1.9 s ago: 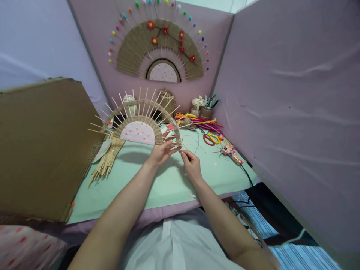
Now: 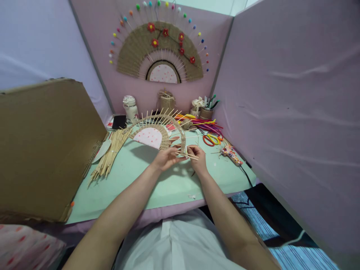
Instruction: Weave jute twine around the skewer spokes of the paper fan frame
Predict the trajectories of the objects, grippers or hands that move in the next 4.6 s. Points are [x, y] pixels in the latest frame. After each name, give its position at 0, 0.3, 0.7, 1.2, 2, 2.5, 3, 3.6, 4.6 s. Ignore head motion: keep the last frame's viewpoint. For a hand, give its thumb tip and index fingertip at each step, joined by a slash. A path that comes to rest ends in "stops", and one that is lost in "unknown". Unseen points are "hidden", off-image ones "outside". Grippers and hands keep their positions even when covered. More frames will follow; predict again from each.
paper fan frame with skewer spokes: [155, 133] [156, 134] [154, 132] [156, 134] [159, 140] [160, 140] [157, 141] [157, 141] [159, 146]
strand of jute twine: [188, 149] [189, 149] [190, 149] [190, 149] [190, 151] [186, 153] [184, 155] [184, 155] [184, 160]
left hand: [178, 150]/[179, 136] [179, 150]/[180, 136] [179, 151]/[179, 137] [178, 150]/[178, 136] [179, 154]/[181, 147] [181, 152]/[181, 154] [182, 155]/[182, 157] [180, 154]/[182, 157] [181, 159]/[182, 162]
right hand: [187, 147]/[185, 149] [188, 148]/[186, 149] [190, 148]/[189, 150] [195, 148]/[191, 153] [185, 155]/[183, 155] [185, 155]/[186, 156] [183, 156]/[182, 155] [182, 156]/[182, 157] [185, 162]/[184, 163]

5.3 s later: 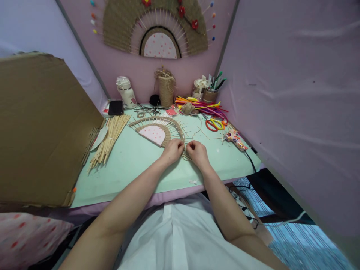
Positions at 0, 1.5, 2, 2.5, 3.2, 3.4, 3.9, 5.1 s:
scissors with red and yellow handles: [212, 124] [209, 124] [211, 124] [214, 152] [209, 170] [212, 174] [207, 174] [202, 175]
strand of jute twine: [186, 147] [191, 143] [191, 143] [193, 146] [193, 147] stops
left hand: [182, 146]/[184, 148] [184, 146]/[184, 150] [184, 144]/[184, 148] [186, 146]/[187, 144] [188, 147]/[188, 142] stops
right hand: [188, 146]/[186, 148] [211, 124]/[211, 123] [211, 124]/[214, 124] [207, 160]/[215, 154] [207, 176]/[214, 174] [211, 173]/[208, 181] [210, 169]/[202, 181] [203, 170]/[196, 180]

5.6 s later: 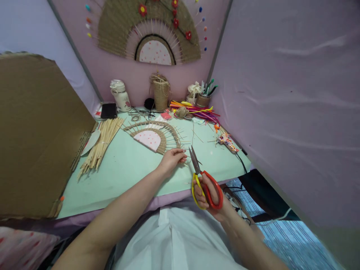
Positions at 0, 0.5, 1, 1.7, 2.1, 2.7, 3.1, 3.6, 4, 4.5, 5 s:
right hand: [201, 172]/[193, 182] [201, 176]/[194, 187] [203, 171]/[195, 186] [201, 170]/[194, 184] [198, 172]/[190, 182] [194, 176]/[193, 184] [197, 176]/[192, 185] [202, 175]/[195, 186] [201, 177]/[194, 187] stops

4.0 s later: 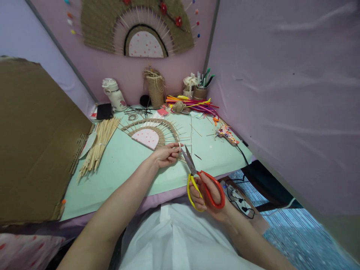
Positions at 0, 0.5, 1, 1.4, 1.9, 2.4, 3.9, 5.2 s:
right hand: [200, 173]/[192, 183] [201, 172]/[194, 185] [199, 173]/[193, 184] [200, 174]/[193, 186] [200, 175]/[192, 187] [200, 173]/[193, 185] [200, 172]/[193, 182] [192, 169]/[189, 179]

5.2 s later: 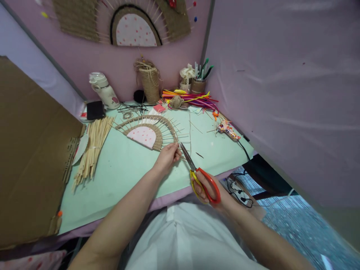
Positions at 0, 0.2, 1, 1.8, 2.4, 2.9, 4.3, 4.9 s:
scissors with red and yellow handles: [196, 174] [196, 176] [203, 175] [196, 164] [195, 163] [196, 164] [199, 164] [198, 165]
left hand: [180, 143]/[181, 147] [183, 145]/[182, 149] [183, 145]/[183, 146] [184, 149]/[184, 149] [185, 151]/[185, 151] [183, 148]/[184, 149] [185, 149]/[184, 150] [185, 149]/[184, 151]
right hand: [196, 170]/[192, 180] [198, 171]/[191, 183] [206, 168]/[198, 182] [191, 171]/[202, 166] [191, 169]/[200, 167] [192, 169]/[200, 167] [195, 168]/[202, 170] [193, 174]/[203, 170]

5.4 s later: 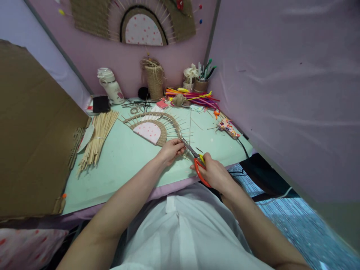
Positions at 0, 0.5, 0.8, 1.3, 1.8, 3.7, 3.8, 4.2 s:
scissors with red and yellow handles: [197, 159] [199, 159] [200, 157] [198, 157] [197, 158] [210, 160] [208, 163] [200, 167]
right hand: [192, 165]/[201, 163] [194, 162]/[202, 165] [196, 163]/[204, 162] [192, 167]/[204, 163] [191, 165]/[203, 162] [212, 155]/[210, 169] [213, 156]/[207, 174] [204, 160]/[198, 177]

